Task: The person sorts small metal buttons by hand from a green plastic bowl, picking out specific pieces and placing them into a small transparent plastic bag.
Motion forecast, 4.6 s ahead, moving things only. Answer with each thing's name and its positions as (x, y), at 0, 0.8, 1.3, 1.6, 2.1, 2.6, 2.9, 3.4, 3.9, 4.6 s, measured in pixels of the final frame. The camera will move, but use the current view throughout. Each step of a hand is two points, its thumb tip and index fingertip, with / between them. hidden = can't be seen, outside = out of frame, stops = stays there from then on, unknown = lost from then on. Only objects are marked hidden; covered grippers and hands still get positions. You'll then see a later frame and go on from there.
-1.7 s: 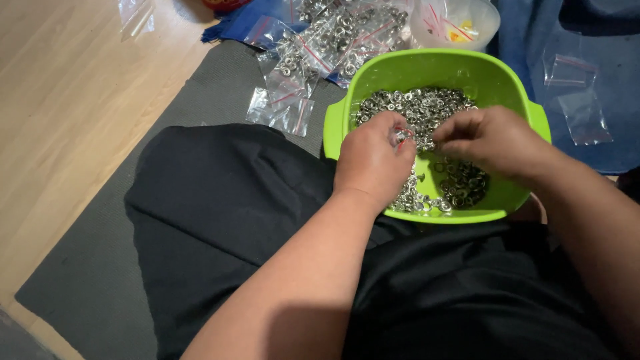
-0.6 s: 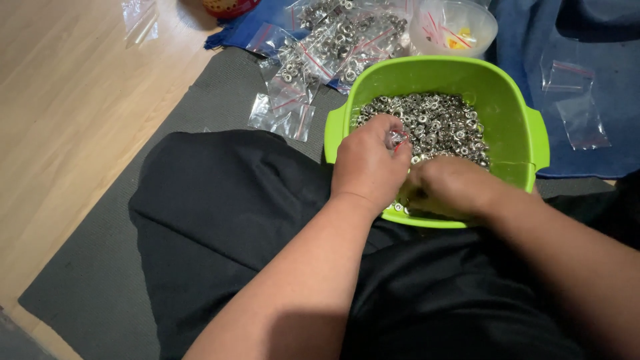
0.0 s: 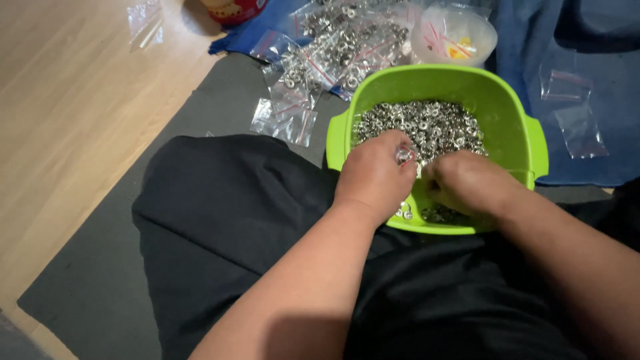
left hand: (411, 165)/(407, 148) (411, 172)/(408, 153) (410, 172)/(408, 153) (406, 172)/(408, 152) (399, 174)/(404, 158) (405, 168)/(407, 149) (405, 161)/(405, 142) (406, 156)/(406, 138) (408, 163)/(408, 144) (405, 167)/(405, 150)
right hand: (435, 196)/(433, 191) (441, 171)/(443, 168) (454, 163)/(443, 151) (453, 151)/(452, 140) (411, 166)/(402, 160) (461, 216)/(442, 216) (475, 148)/(462, 136) (480, 146)/(467, 135) (456, 153)/(453, 150) (436, 142)/(425, 134)

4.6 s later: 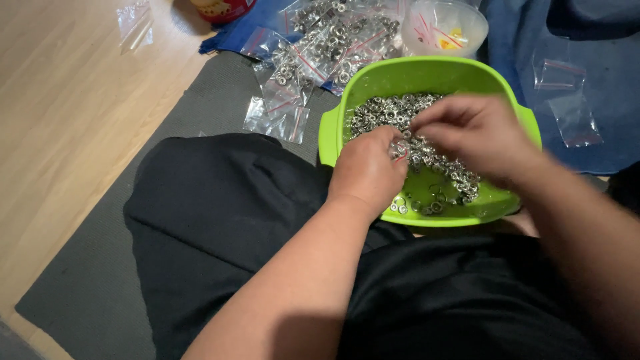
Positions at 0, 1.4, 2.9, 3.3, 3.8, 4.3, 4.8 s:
right hand: (429, 134)/(417, 126) (443, 171)/(433, 162) (431, 167)/(424, 149) (404, 191)/(408, 184) (429, 145)/(431, 151) (446, 142)/(439, 133) (426, 170)/(415, 165)

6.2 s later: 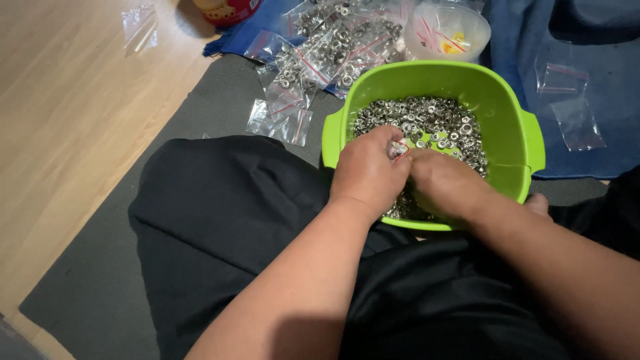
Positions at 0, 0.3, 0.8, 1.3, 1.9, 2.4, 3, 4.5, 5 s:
left hand: (406, 160)/(400, 142) (404, 158)/(401, 140) (405, 153)/(400, 133) (399, 155)/(397, 135) (400, 159)/(400, 139) (404, 175)/(402, 158) (408, 170)/(406, 148) (410, 166)/(405, 155) (412, 168)/(405, 158)
right hand: (420, 185)/(407, 179) (442, 151)/(424, 145) (411, 173)/(407, 172) (465, 157)/(457, 152) (459, 147)/(449, 120) (416, 158)/(410, 147) (450, 168)/(438, 160) (443, 152)/(436, 142) (452, 166)/(442, 158)

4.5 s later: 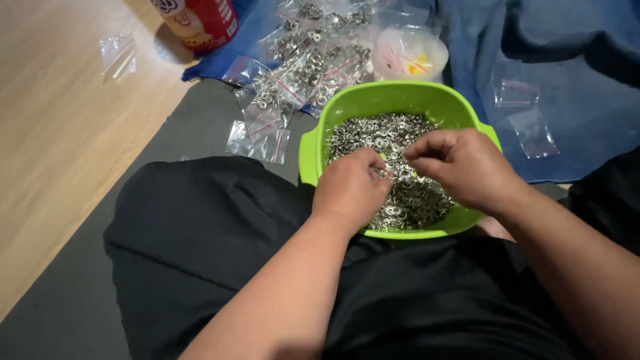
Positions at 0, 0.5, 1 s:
right hand: (416, 170)/(409, 161) (424, 183)/(416, 175) (430, 219)/(413, 176)

